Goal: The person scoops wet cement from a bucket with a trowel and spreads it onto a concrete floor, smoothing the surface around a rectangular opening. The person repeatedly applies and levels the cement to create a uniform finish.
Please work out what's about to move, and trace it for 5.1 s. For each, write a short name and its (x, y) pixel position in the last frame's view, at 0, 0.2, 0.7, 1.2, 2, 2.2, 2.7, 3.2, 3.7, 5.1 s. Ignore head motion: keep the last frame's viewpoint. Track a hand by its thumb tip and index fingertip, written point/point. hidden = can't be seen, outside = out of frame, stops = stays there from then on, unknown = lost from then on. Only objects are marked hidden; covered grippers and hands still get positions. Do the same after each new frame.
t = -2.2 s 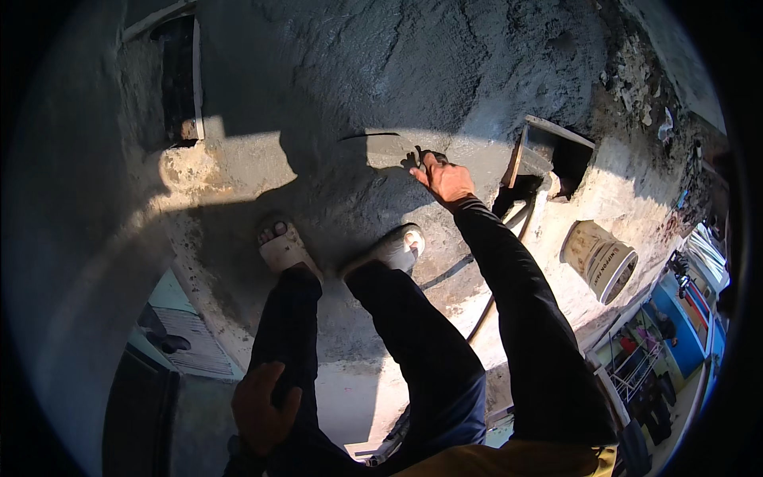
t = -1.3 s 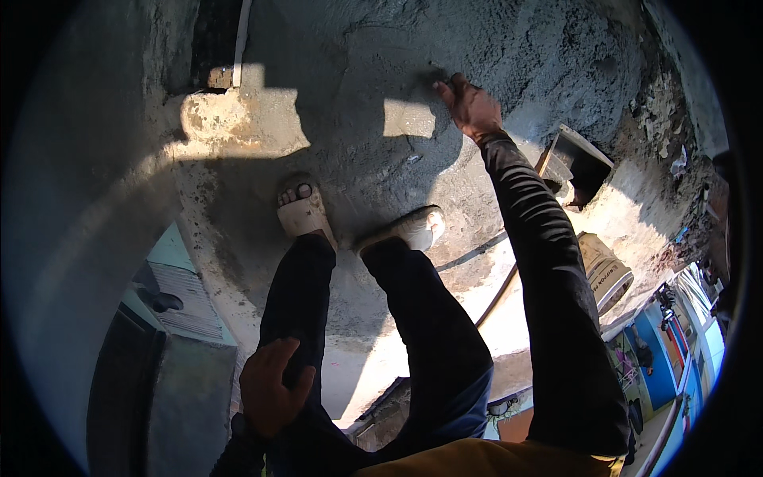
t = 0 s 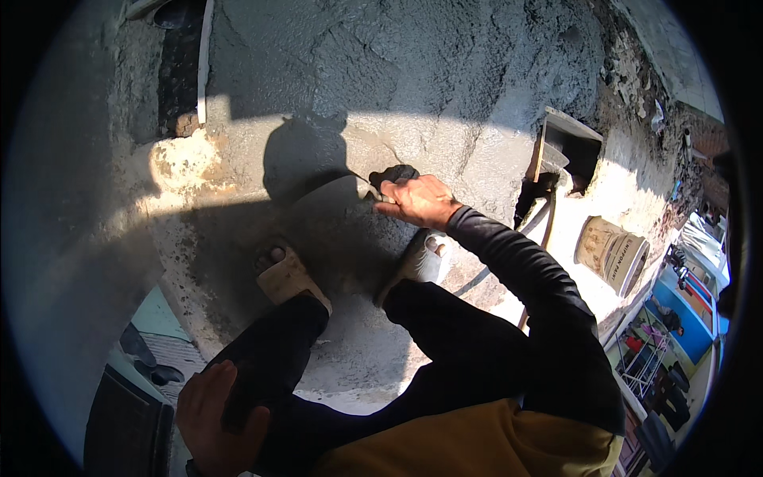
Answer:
pointed steel trowel with wooden handle: (352, 193) (413, 141) (448, 163) (487, 163) (497, 176) (504, 158) (516, 161) (508, 138) (470, 124) (525, 108)
left hand: (257, 405)/(231, 367) (255, 390)/(230, 356) (287, 386)/(257, 354) (299, 385)/(271, 343) (303, 382)/(282, 333) (301, 384)/(278, 335) (299, 383)/(284, 334) (282, 396)/(254, 347) (290, 359)/(273, 304) (298, 378)/(284, 334)
right hand: (383, 206)/(396, 191) (434, 168)/(449, 161) (467, 182)/(479, 175) (500, 184)/(511, 180) (510, 192)/(521, 187) (519, 178)/(528, 174) (516, 188)/(518, 194) (506, 157)/(481, 167) (478, 150)/(458, 164) (541, 132)/(551, 132)

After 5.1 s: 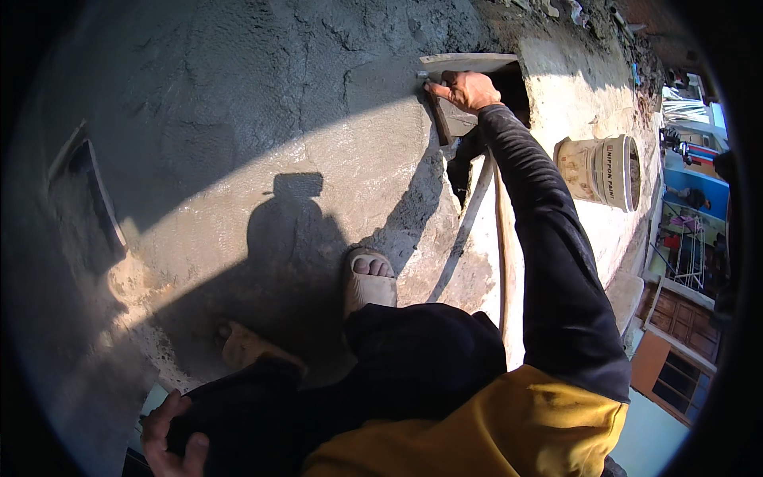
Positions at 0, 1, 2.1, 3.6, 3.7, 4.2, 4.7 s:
pointed steel trowel with wooden handle: (405, 75) (318, 214) (253, 199) (164, 216) (160, 223) (172, 123) (126, 198)
left hand: (200, 434)/(183, 400) (219, 461)/(181, 417) (231, 473)/(190, 429) (227, 474)/(189, 432) (216, 470)/(180, 430) (216, 472)/(180, 428) (188, 465)/(160, 423)
right hand: (431, 89)/(450, 82) (351, 219)/(361, 200) (281, 213)/(296, 194) (180, 224)/(194, 202) (179, 229)/(194, 210) (184, 134)/(198, 153) (134, 214)/(147, 228)

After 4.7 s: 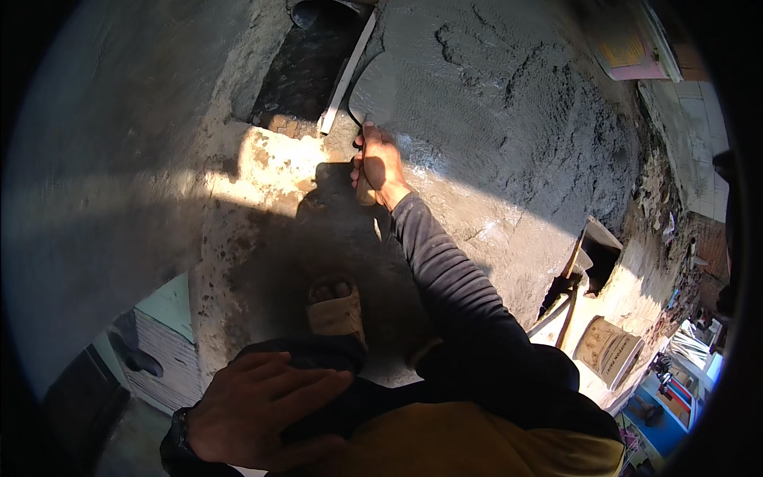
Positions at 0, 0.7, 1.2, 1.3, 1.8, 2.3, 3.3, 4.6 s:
pointed steel trowel with wooden handle: (372, 103) (396, 92) (441, 22) (411, 38) (429, 9) (395, 2) (451, 38) outside
left hand: (333, 440)/(344, 377) (330, 434)/(339, 370) (329, 427)/(334, 359) (328, 425)/(335, 357) (330, 424)/(337, 355) (306, 411)/(309, 345) unknown
right hand: (369, 123)/(359, 144) (420, 106)/(432, 101) (449, 35)/(457, 49) (430, 52)/(441, 57) (428, 16)/(430, 30) (403, 4)/(404, 29) (472, 58)/(458, 74) outside/(356, 13)

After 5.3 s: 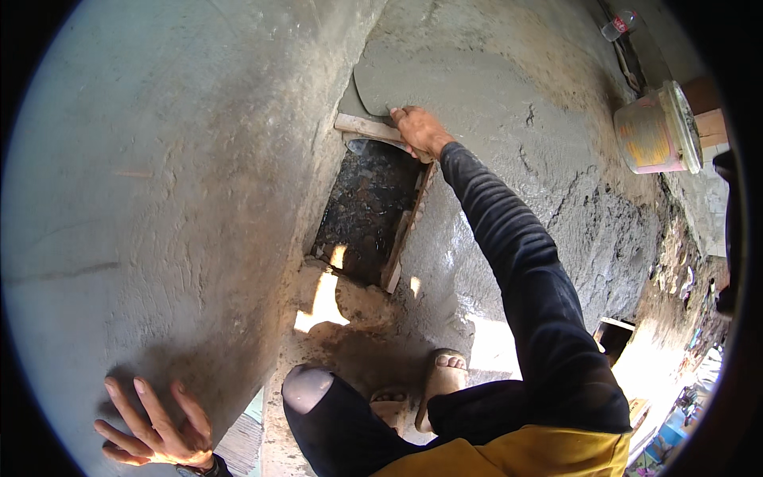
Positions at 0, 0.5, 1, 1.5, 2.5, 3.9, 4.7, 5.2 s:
pointed steel trowel with wooden handle: (381, 100) (366, 130) (403, 101) (366, 102) (383, 75) (443, 111) (512, 125) (526, 113)
left hand: (168, 388)/(129, 374) (168, 388)/(130, 372) (169, 385)/(130, 371) (175, 385)/(134, 370) (181, 386)/(140, 371) (170, 382)/(132, 362) (179, 381)/(133, 349) (178, 381)/(133, 347)
right hand: (396, 107)/(402, 121) (364, 145)/(367, 154) (402, 108)/(410, 114) (371, 109)/(376, 117) (389, 78)/(394, 91) (443, 124)/(449, 127) (526, 142)/(528, 147) (531, 121)/(522, 129)

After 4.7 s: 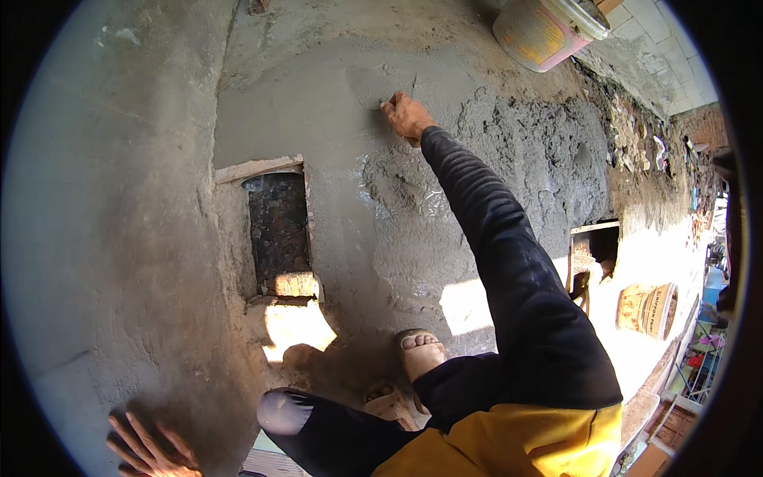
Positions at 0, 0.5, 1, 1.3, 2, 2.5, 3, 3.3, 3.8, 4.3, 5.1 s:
pointed steel trowel with wooden handle: (374, 95) (384, 76) (280, 117) (339, 69) (351, 82) (489, 94) (534, 177) (532, 412) (605, 365) (677, 156) (574, 60)
left hand: (160, 424)/(125, 409) (160, 424)/(125, 408) (164, 424)/(130, 412) (165, 425)/(133, 413) (163, 423)/(130, 409) (164, 422)/(127, 402) (192, 438)/(146, 407) (246, 476)/(212, 441) (230, 447)/(223, 417) outside outside
right hand: (393, 104)/(402, 106) (391, 81)/(388, 92) (299, 114)/(308, 121) (334, 76)/(339, 89) (355, 86)/(366, 98) (490, 101)/(497, 119) (528, 212)/(536, 211) (523, 432)/(524, 430) (583, 392)/(582, 393) (685, 162)/(671, 167) (593, 72)/(579, 69)

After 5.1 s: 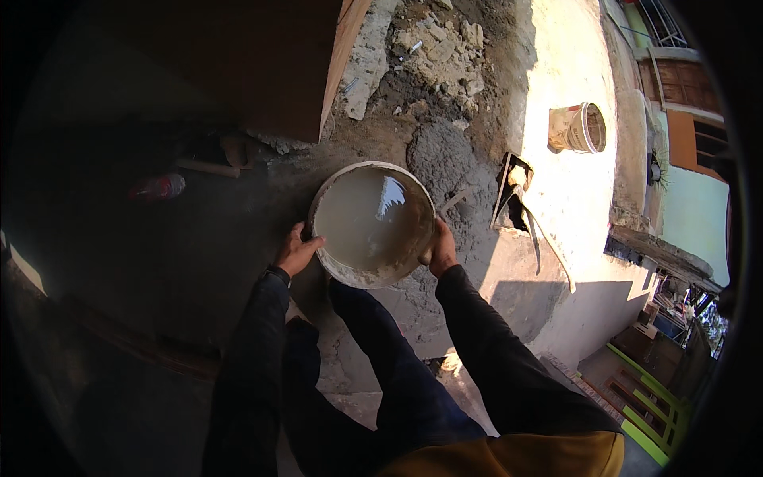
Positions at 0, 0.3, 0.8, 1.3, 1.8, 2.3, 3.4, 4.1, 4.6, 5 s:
pointed steel trowel with wooden handle: (427, 248) (428, 250) (346, 266) (237, 265) (264, 252) (416, 333) (422, 326) (417, 257) (382, 259) (351, 311)
pink bucket with white rim: (372, 224) (368, 228) (275, 263) (198, 296) (205, 287) (205, 287) hidden hidden hidden hidden
left hand: (323, 241)/(300, 221) (315, 244)/(297, 224) (223, 295)/(210, 276) (162, 324)/(166, 324) (143, 325)/(147, 335) (242, 410)/(207, 412) (312, 127)/(330, 71) (279, 109)/(290, 53) (229, 100)/(222, 45) (234, 91)/(231, 40)
right hand: (438, 218)/(423, 218) (434, 221)/(420, 221) (345, 238)/(331, 240) (227, 280)/(231, 282) (254, 282)/(261, 286) (393, 345)/(392, 351) (416, 331)/(404, 325) (408, 274)/(399, 277) (374, 269)/(367, 273) (341, 313)/(335, 318)

